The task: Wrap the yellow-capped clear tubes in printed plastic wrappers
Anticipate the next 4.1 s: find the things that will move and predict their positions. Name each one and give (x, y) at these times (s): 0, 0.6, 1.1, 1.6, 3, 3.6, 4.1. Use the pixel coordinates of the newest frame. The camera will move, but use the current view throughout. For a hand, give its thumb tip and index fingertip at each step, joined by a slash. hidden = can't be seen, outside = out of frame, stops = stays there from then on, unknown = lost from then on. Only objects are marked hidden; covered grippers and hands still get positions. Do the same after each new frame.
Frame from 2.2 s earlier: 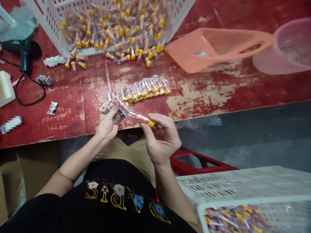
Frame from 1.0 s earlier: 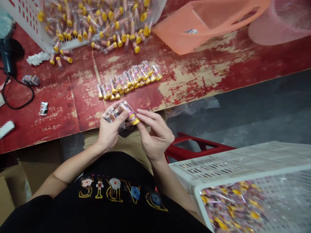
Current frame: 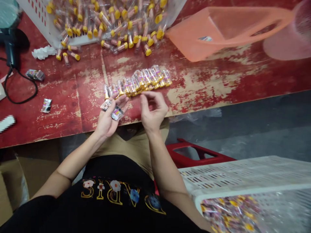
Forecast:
bunch of printed plastic wrappers: (112, 109) (107, 101) (99, 99) (120, 108) (131, 114) (119, 104) (107, 101)
yellow-capped clear tube: hidden hidden (142, 50) (157, 115) (150, 114) hidden hidden
left hand: (116, 98)/(118, 94) (115, 92)/(111, 95) (107, 85)/(105, 91) (134, 95)/(126, 99) (152, 114)/(142, 95) (123, 93)/(126, 92) (114, 89)/(114, 92)
right hand: (138, 97)/(138, 94) (127, 83)/(125, 89) (141, 56)/(142, 56) (156, 121)/(160, 110) (157, 124)/(158, 119) (165, 53)/(161, 52) (145, 55)/(144, 60)

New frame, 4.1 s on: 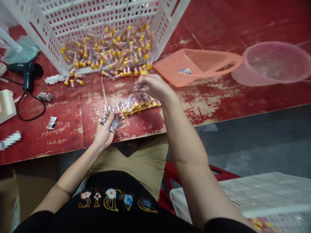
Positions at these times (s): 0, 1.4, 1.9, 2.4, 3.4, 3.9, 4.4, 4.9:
bunch of printed plastic wrappers: (109, 120) (131, 127) (132, 132) (130, 131) (132, 134) (128, 127) (123, 122) (120, 127)
yellow-capped clear tube: (141, 82) (167, 130) (174, 141) (153, 144) (146, 133) (164, 97) hidden hidden
yellow-capped clear tube: hidden hidden hidden hidden hidden hidden (150, 70) (161, 129)
left hand: (115, 112)/(115, 113) (145, 122)/(133, 128) (144, 122)/(134, 129) (148, 132)/(137, 133) (150, 137)/(141, 119) (136, 118)/(137, 115) (125, 111)/(132, 109) (125, 116)/(130, 116)
right hand: (140, 84)/(139, 87) (154, 124)/(148, 126) (179, 144)/(185, 133) (160, 153)/(162, 145) (152, 141)/(152, 138) (164, 98)/(164, 93) (145, 75)/(149, 77) (145, 124)/(146, 128)

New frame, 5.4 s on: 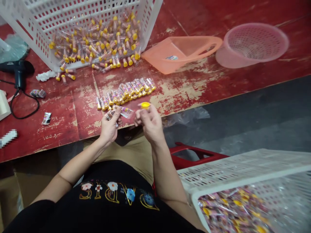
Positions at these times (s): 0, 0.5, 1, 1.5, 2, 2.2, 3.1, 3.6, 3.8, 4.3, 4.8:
bunch of printed plastic wrappers: (111, 116) (113, 119) (113, 119) (115, 119) (113, 117) (115, 118) (108, 113) (111, 113) (112, 114) (117, 116) (122, 122)
yellow-capped clear tube: (142, 108) (145, 119) (139, 126) (135, 125) (144, 123) (140, 125) (147, 123) (140, 123) (139, 121) (137, 121) (132, 118)
left hand: (122, 108)/(118, 114) (121, 110)/(118, 119) (122, 109)/(122, 114) (126, 111)/(125, 108) (122, 105)/(124, 106) (123, 107)/(127, 108) (118, 107)/(115, 112) (117, 101)/(115, 105) (119, 104)/(118, 107) (127, 109)/(124, 114) (135, 120)/(129, 110)
right hand: (141, 111)/(137, 112) (144, 123)/(157, 114) (148, 133)/(148, 126) (142, 132)/(140, 125) (149, 128)/(151, 121) (148, 129)/(147, 122) (151, 126)/(151, 119) (145, 126)/(143, 120) (143, 124)/(143, 118) (145, 128)/(143, 121) (139, 126)/(138, 120)

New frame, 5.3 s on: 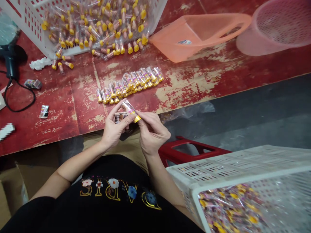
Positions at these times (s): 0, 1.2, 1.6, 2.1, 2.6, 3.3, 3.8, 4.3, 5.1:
bunch of printed plastic wrappers: (121, 118) (100, 107) (84, 93) (74, 95) (104, 102) (120, 111) (120, 114) (114, 110) (87, 112)
yellow-capped clear tube: hidden hidden hidden (103, 58) (135, 107) (143, 114) (140, 113) (146, 78) hidden
left hand: (135, 115)/(126, 99) (102, 97)/(107, 96) (87, 82)/(88, 85) (82, 85)/(77, 88) (110, 87)/(105, 89) (141, 114)/(129, 96) (140, 115)/(127, 96) (120, 102)/(120, 99) (98, 105)/(97, 106)
right hand: (138, 119)/(138, 113) (109, 105)/(108, 107) (102, 71)/(102, 75) (102, 64)/(102, 65) (137, 116)/(143, 107) (148, 125)/(151, 115) (145, 121)/(147, 116) (145, 78)/(143, 76) (104, 107)/(101, 109)

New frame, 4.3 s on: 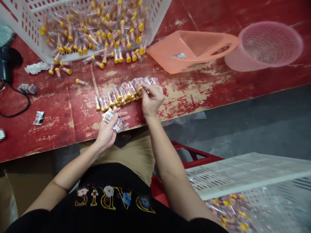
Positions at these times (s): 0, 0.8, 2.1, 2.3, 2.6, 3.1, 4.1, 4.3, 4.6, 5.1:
bunch of printed plastic wrappers: (113, 120) (86, 121) (97, 122) (105, 123) (105, 121) (111, 122) (107, 128) (106, 128) (103, 127) (99, 123)
yellow-capped clear tube: (82, 82) (82, 82) (135, 123) (149, 132) (154, 138) (150, 139) (127, 134) (124, 133) (119, 132) (111, 125)
left hand: (119, 113)/(119, 110) (97, 116)/(96, 115) (105, 114)/(104, 115) (117, 117)/(113, 115) (118, 113)/(113, 113) (125, 116)/(120, 116) (125, 128)/(120, 118) (124, 129)/(119, 119) (119, 127)/(115, 117) (111, 121)/(109, 113)
right hand: (143, 89)/(142, 87) (103, 117)/(100, 119) (129, 128)/(146, 112) (142, 136)/(162, 126) (155, 144)/(169, 136) (148, 150)/(161, 144) (134, 143)/(134, 137) (133, 141)/(132, 137) (128, 138)/(126, 133) (120, 130)/(119, 126)

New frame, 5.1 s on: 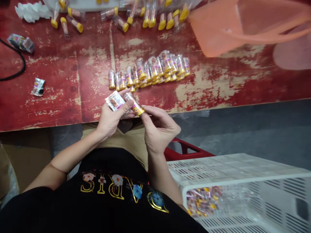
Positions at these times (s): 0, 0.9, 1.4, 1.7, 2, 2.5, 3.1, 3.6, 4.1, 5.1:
bunch of printed plastic wrappers: (115, 101) (110, 92) (113, 93) (114, 94) (114, 95) (121, 98) (80, 79) (78, 78) (122, 84) (137, 95)
yellow-capped clear tube: (134, 104) (174, 65) (174, 66) (175, 65) hidden hidden hidden hidden hidden hidden
yellow-capped clear tube: (121, 24) (121, 24) (121, 24) (121, 24) (121, 24) (121, 24) (121, 24) (125, 58) (168, 96) (172, 112)
left hand: (134, 99)/(129, 90) (121, 84)/(119, 83) (124, 85)/(122, 82) (125, 85)/(123, 84) (124, 86)/(123, 85) (128, 84)/(138, 88) (96, 64)/(92, 76) (83, 58)/(87, 75) (150, 76)/(131, 86) (170, 94)/(147, 98)
right hand: (143, 112)/(144, 107) (172, 69)/(171, 57) (171, 68)/(165, 61) (171, 69)/(171, 53) (156, 75)/(152, 63) (133, 101)/(131, 103) (113, 39)/(113, 49) (123, 64)/(124, 45) (175, 113)/(198, 97) (179, 127)/(205, 117)

